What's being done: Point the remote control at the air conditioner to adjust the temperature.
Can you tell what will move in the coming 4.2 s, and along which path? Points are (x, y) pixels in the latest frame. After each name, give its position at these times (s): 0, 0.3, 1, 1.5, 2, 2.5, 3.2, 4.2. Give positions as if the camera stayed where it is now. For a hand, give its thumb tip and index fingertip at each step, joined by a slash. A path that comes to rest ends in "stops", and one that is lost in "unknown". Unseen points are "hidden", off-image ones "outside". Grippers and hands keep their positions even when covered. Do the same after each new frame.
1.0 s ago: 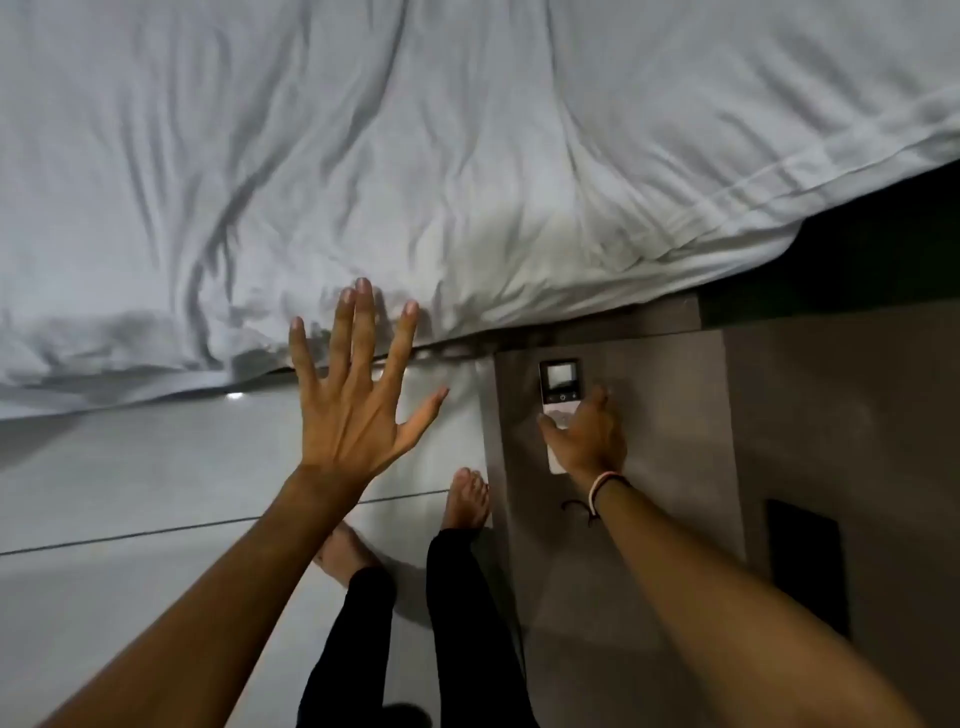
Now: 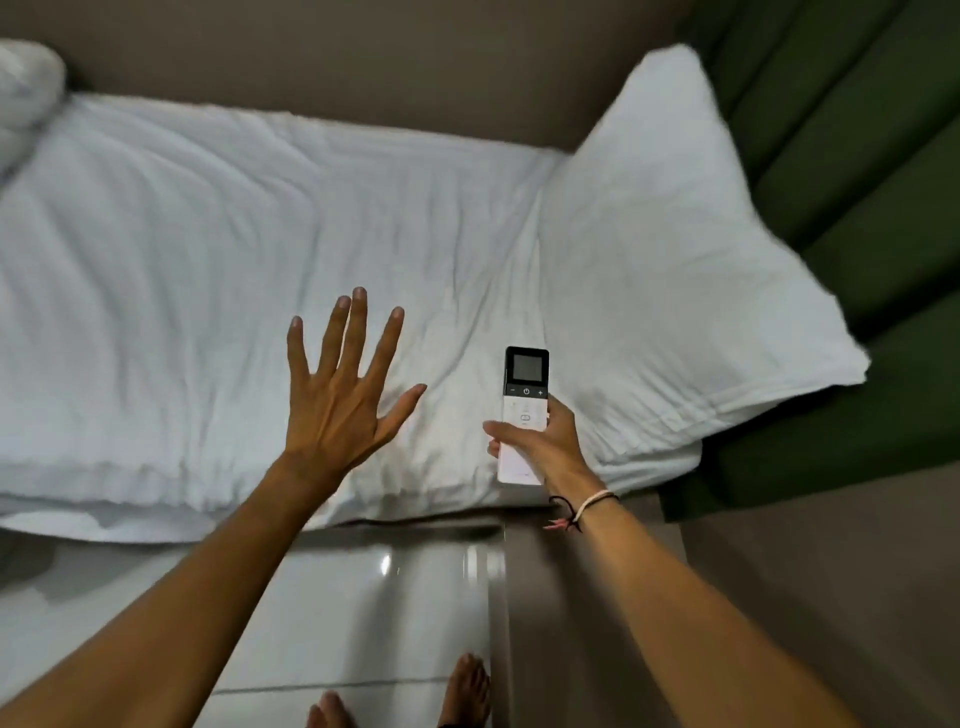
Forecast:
white air conditioner remote control: (523, 416) (468, 164) hidden hidden hidden hidden hidden hidden
left hand: (419, 380)/(391, 308) (281, 103)/outside unknown
right hand: (488, 435)/(507, 418) (447, 141)/(447, 150) unknown

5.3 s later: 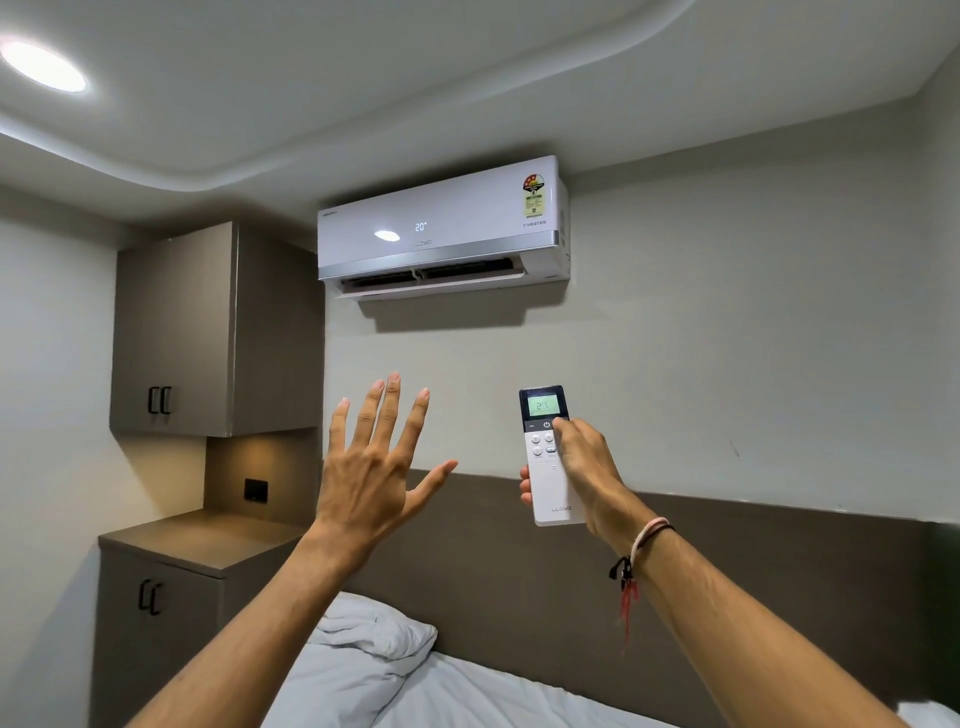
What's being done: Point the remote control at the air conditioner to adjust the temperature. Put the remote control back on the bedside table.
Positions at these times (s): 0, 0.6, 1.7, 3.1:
white air conditioner remote control: (550, 455) (555, 453) (686, 514) outside
left hand: (450, 462)/(417, 397) (451, 458)/(417, 391) (563, 508)/(527, 439) outside
right hand: (558, 422)/(544, 443) (562, 418)/(548, 439) (646, 502)/(676, 494) outside

